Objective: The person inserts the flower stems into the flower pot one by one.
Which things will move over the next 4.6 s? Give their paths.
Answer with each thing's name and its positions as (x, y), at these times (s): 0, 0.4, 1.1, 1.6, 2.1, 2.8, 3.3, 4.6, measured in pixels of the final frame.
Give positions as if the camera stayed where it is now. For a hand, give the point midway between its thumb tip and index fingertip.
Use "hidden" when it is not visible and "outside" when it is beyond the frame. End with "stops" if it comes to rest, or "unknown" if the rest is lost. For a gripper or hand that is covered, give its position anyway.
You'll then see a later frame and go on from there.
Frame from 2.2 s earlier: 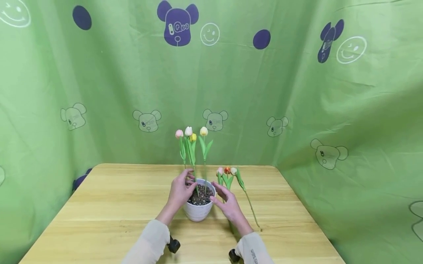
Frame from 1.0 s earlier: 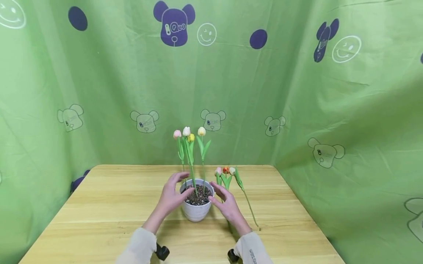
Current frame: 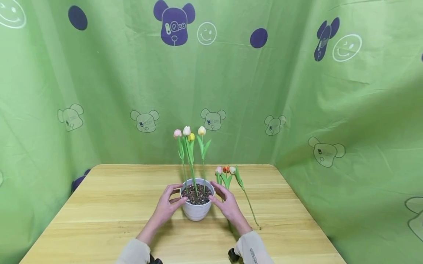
white tulip: (242, 186) (242, 186) (242, 186) (241, 185) (239, 185) (243, 187) (246, 180) (244, 161)
right hand: (221, 188) (235, 179) (260, 190) (256, 196) (253, 199) (253, 200) (254, 194) (248, 177)

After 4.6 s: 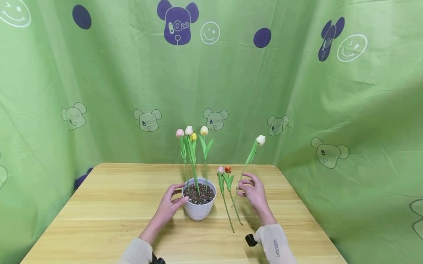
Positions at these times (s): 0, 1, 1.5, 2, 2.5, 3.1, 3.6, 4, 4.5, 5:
white tulip: (248, 161) (233, 148) (218, 148) (209, 150) (207, 152) (198, 155) (192, 157) stops
right hand: (250, 178) (234, 167) (219, 168) (211, 171) (209, 173) (203, 178) (200, 183) (199, 186) stops

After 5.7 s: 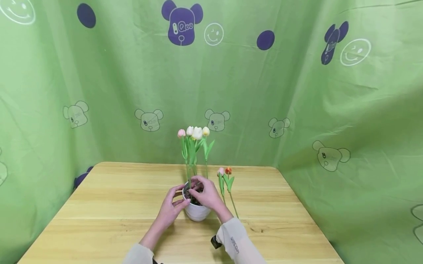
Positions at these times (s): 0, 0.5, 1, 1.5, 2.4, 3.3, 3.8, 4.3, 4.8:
right hand: (200, 184) (200, 181) (199, 180) (209, 174) (249, 181) (245, 197) (242, 202) (244, 203) (245, 202)

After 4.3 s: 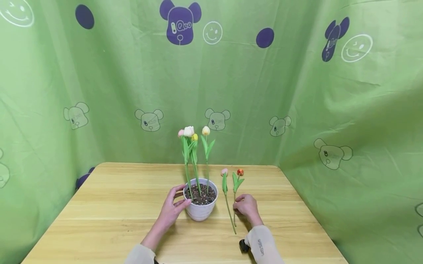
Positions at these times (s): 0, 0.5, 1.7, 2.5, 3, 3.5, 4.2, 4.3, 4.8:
red and yellow tulip: (235, 189) (238, 188) (242, 175) (241, 162) (239, 156) (233, 149) (224, 148) stops
right hand: (245, 203) (247, 201) (249, 194) (246, 184) (243, 177) (236, 172) (226, 173) (225, 173) (223, 175)

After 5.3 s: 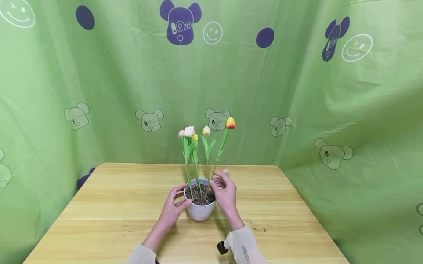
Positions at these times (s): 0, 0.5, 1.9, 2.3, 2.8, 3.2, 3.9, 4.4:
red and yellow tulip: (220, 150) (217, 151) (197, 159) (195, 160) (196, 160) (191, 156) (179, 180) (179, 180)
right hand: (222, 177) (220, 178) (211, 188) (210, 190) (210, 188) (210, 186) (211, 185) (225, 177)

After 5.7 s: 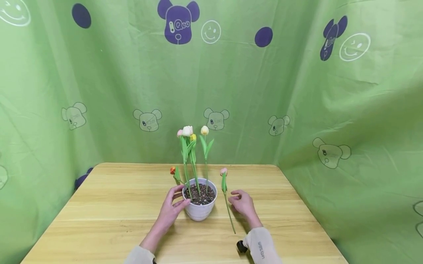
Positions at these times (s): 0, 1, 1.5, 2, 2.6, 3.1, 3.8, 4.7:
pink tulip: (225, 190) (223, 189) (226, 187) (231, 172) (233, 161) (232, 155) (224, 146) (213, 147)
right hand: (240, 195) (236, 204) (239, 198) (240, 187) (239, 181) (239, 177) (230, 169) (220, 172)

